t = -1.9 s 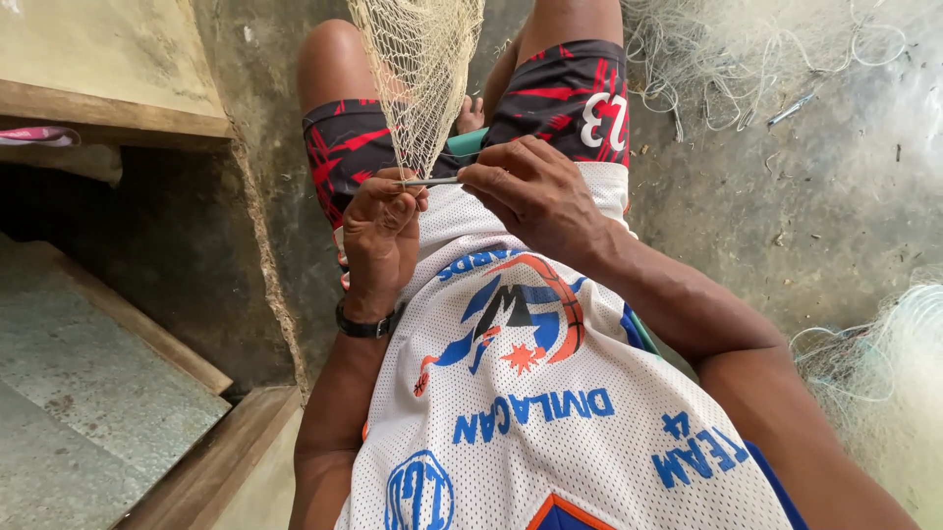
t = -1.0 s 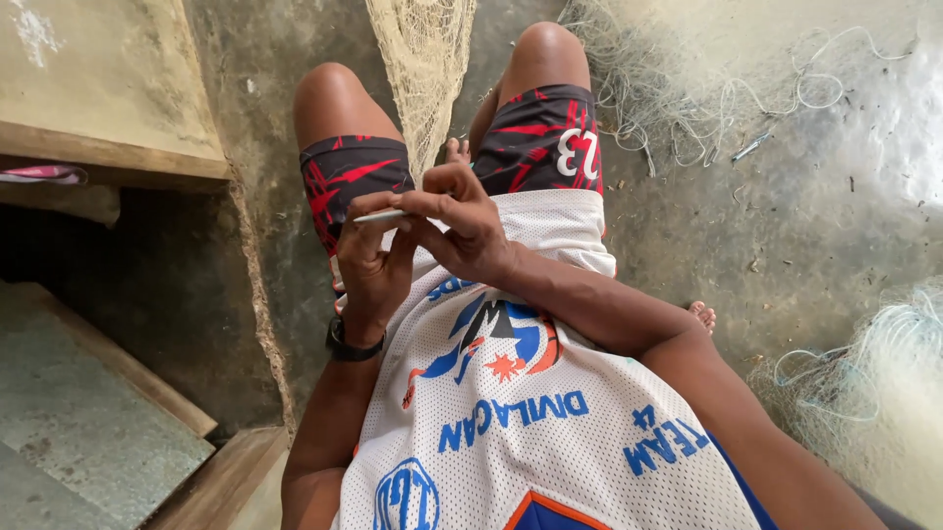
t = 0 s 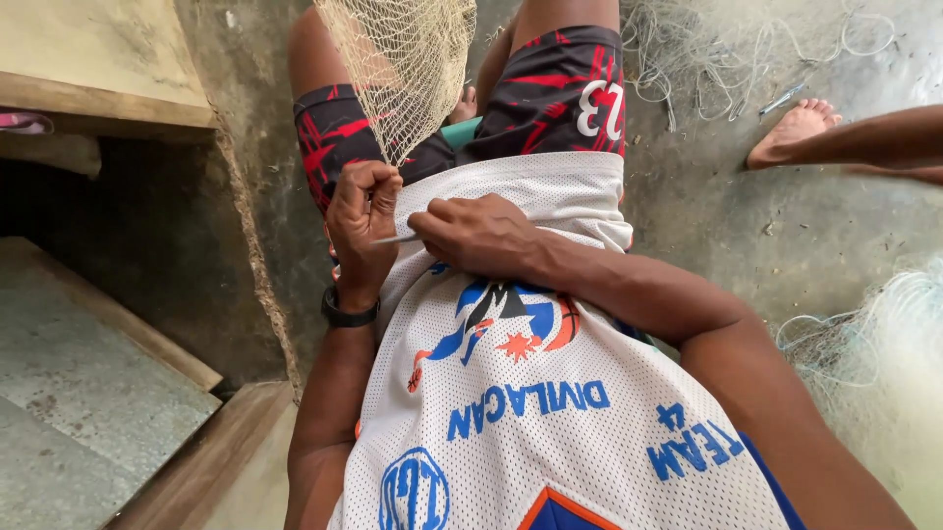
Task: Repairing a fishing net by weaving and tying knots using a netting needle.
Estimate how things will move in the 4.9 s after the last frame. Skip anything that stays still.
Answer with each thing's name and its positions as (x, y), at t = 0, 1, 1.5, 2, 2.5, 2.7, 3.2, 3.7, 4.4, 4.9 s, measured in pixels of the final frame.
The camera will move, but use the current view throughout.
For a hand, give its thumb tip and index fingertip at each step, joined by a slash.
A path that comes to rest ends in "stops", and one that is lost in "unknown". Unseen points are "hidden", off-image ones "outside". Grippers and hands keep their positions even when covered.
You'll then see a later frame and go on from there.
beige fishing net: (402, 71) (387, 61) (402, 11) (409, 42) (413, 34) (409, 34) (413, 29) (419, 35) (420, 33) (422, 41)
gray netting needle: (413, 237) (403, 240) (398, 262) (398, 267) (398, 249) (407, 248) (395, 265) (463, 225) (764, 224) (464, 154)
left hand: (396, 174)/(390, 173) (386, 175)/(384, 181) (399, 173)/(399, 173) (405, 175)/(398, 158) (365, 190)/(397, 155) (374, 186)/(397, 161) (408, 175)/(404, 166) (392, 177)/(411, 172) (383, 156)/(406, 172) (378, 151)/(409, 165)
right hand: (422, 233)/(412, 225) (404, 233)/(412, 230) (405, 261)/(403, 246) (417, 277)/(383, 235) (434, 265)/(389, 223) (448, 270)/(404, 234) (429, 278)/(384, 244) (474, 230)/(439, 204) (755, 255)/(801, 230) (484, 154)/(472, 143)

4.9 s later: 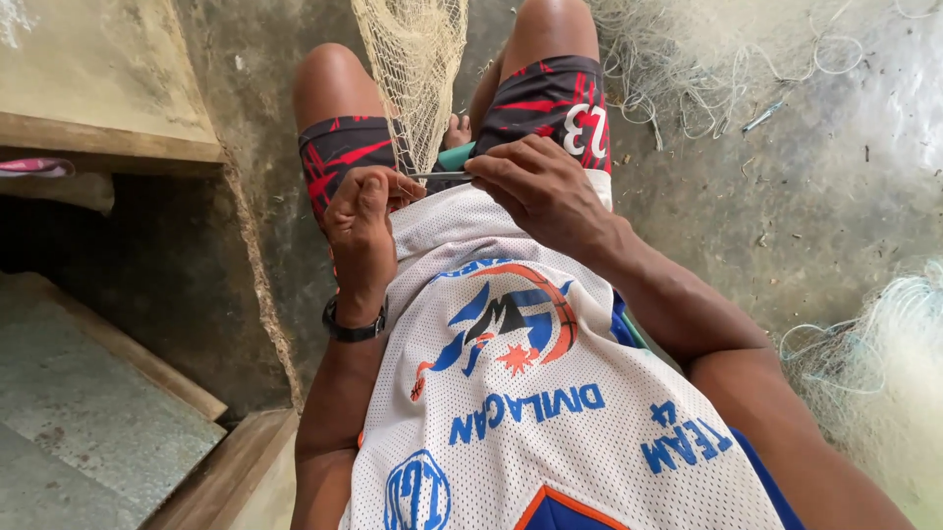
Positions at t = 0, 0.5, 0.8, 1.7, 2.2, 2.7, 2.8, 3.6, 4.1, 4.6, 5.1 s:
beige fishing net: (415, 77) (417, 71) (419, 68) (427, 54) (429, 67) (423, 80) (420, 85) (405, 93) (405, 85) (412, 84) (394, 83)
gray netting needle: (457, 175) (453, 177) (439, 179) (425, 210) (452, 238) (497, 182) (473, 200) (456, 249) (462, 277) (409, 282) (613, 192)
left hand: (378, 176)/(407, 188) (377, 170)/(399, 182) (381, 172)/(401, 181) (426, 191)/(435, 201) (423, 185)/(430, 188) (392, 176)/(402, 184) (386, 175)/(396, 181) (382, 158)/(384, 163) (384, 158)/(391, 158) (397, 205)/(387, 194) (344, 194)/(355, 190)
right hand: (475, 175)/(463, 165) (474, 179)/(468, 173) (459, 184)/(444, 173) (484, 308)/(453, 179) (452, 256)/(444, 246) (486, 206)/(482, 185) (465, 213)/(451, 185) (455, 259)/(453, 258) (451, 283)/(447, 279) (416, 293)/(394, 280) (614, 207)/(609, 157)

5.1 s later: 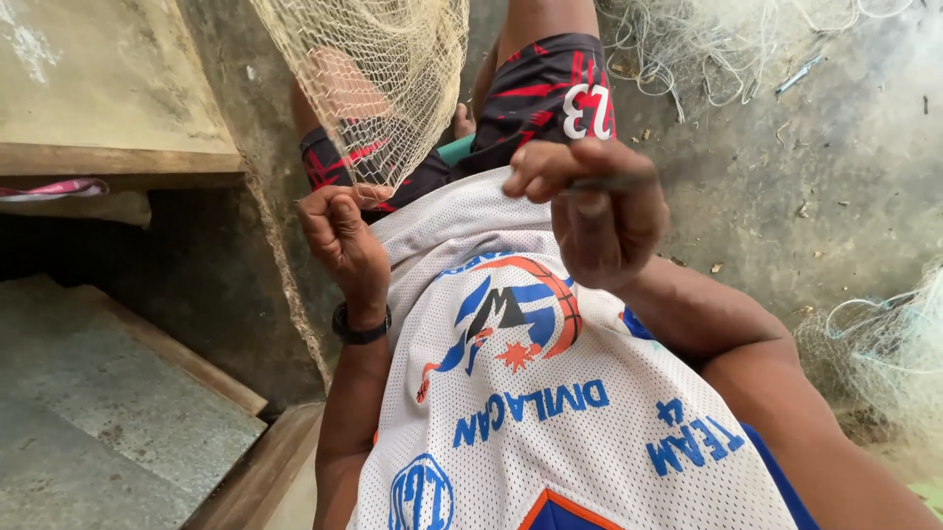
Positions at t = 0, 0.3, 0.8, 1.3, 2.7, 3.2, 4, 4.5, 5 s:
beige fishing net: (376, 81) (379, 83) (383, 86) (384, 78) (393, 89) (396, 94) (394, 84) (384, 95) (385, 92)
gray netting needle: (597, 183) (429, 193) (415, 181) (388, 216) (477, 179) (482, 107) (383, 323) (449, 225) (427, 205)
left hand: (334, 199)/(348, 193) (342, 199)/(353, 192) (352, 197)/(363, 187) (386, 200)/(400, 195) (397, 200)/(383, 188) (404, 213)/(384, 202) (401, 205)/(394, 199) (362, 203)/(377, 203) (364, 205)/(381, 202)
right hand: (600, 198)/(589, 145) (454, 195)/(424, 180) (429, 179)/(412, 174) (422, 223)/(392, 205) (445, 199)/(431, 204) (444, 103)/(444, 118) (385, 345)/(385, 325) (457, 232)/(423, 215) (435, 207)/(422, 197)

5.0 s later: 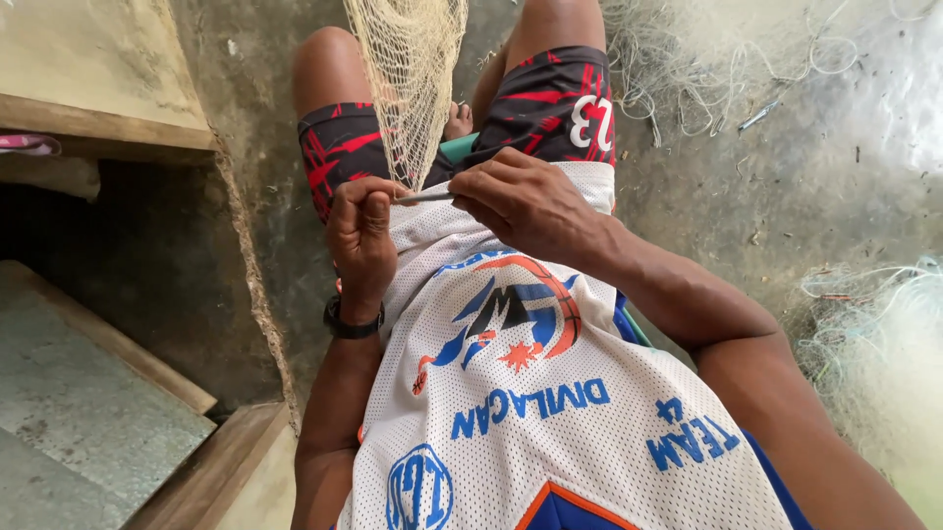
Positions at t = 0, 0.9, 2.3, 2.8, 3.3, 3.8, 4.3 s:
beige fishing net: (410, 81) (413, 63) (421, 84) (415, 91) (414, 87) (423, 75) (441, 61)
gray netting needle: (442, 197) (411, 213) (466, 191) (485, 177) (496, 171) (527, 176) hidden
left hand: (376, 192)/(391, 191) (408, 204)/(421, 203) (427, 210)/(421, 194) (428, 219)/(412, 202) (423, 213)/(415, 206) (432, 212)/(428, 213) (444, 200)/(436, 195)
right hand: (449, 200)/(437, 189) (491, 216)/(427, 180) (443, 213)/(433, 211) (455, 201)/(450, 209) (465, 184)/(456, 191) (496, 192)/(482, 200) (466, 297)/(441, 243)

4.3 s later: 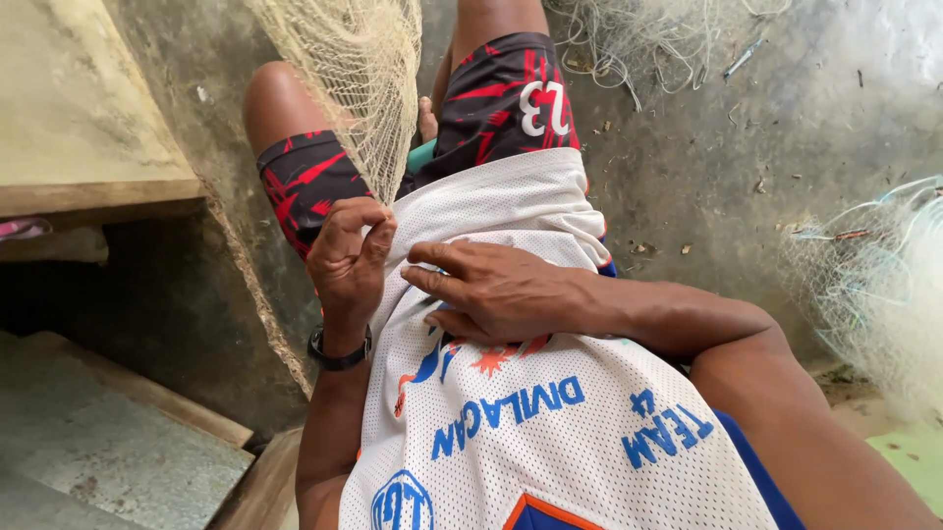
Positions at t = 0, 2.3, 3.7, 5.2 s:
beige fishing net: (358, 85) hidden (352, 117) (347, 81)
small dark knife: hidden (522, 90) (432, 202) (409, 209)
right hand: (426, 315)/(391, 267) (518, 106)/(526, 88) (424, 236)/(433, 222) (424, 222)/(402, 212)

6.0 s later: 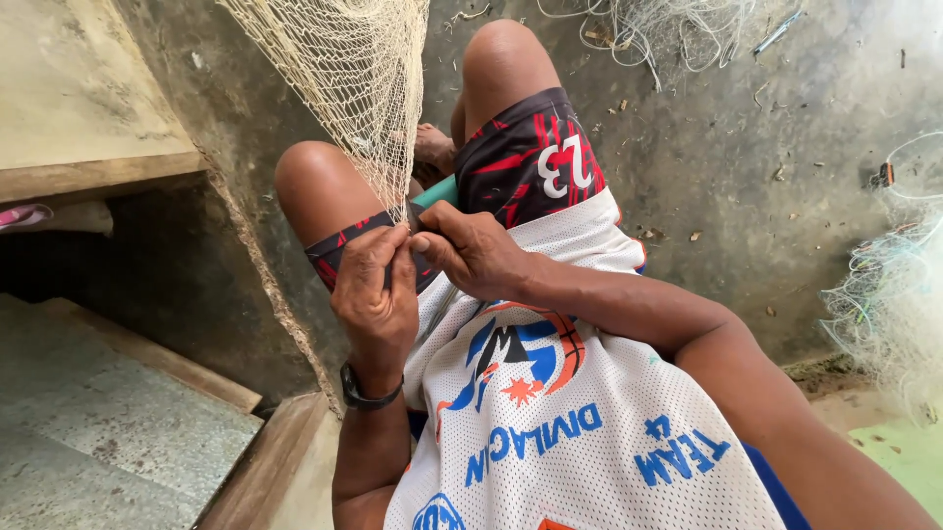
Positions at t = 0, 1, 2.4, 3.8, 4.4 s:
beige fishing net: (354, 88) (350, 93) (342, 64) (316, 51) (261, 110)
gray netting needle: (438, 314) (438, 314) (438, 314) hidden (289, 485)
left hand: (407, 238)/(405, 230) (397, 237)/(399, 236) (393, 195)/(382, 194) (301, 169)/(286, 163) (274, 234)/(261, 243)
right hand: (422, 238)/(423, 239) (423, 329)/(433, 340) (519, 184)/(510, 167) outside (329, 471)/(291, 465)

